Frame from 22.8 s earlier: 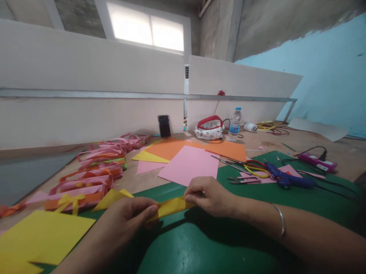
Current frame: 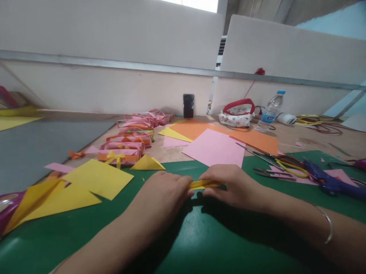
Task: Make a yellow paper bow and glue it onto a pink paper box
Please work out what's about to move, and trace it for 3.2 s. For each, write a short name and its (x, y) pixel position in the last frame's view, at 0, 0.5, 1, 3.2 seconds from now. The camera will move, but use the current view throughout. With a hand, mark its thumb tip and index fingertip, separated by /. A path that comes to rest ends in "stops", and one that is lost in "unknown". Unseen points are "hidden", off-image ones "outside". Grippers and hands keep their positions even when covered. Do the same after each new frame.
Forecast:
left hand: (190, 192)/(186, 196) (178, 193)/(177, 204) (189, 193)/(180, 204) unknown
right hand: (203, 193)/(200, 186) (205, 184)/(207, 189) (212, 187)/(210, 193) (363, 196)/(336, 184)

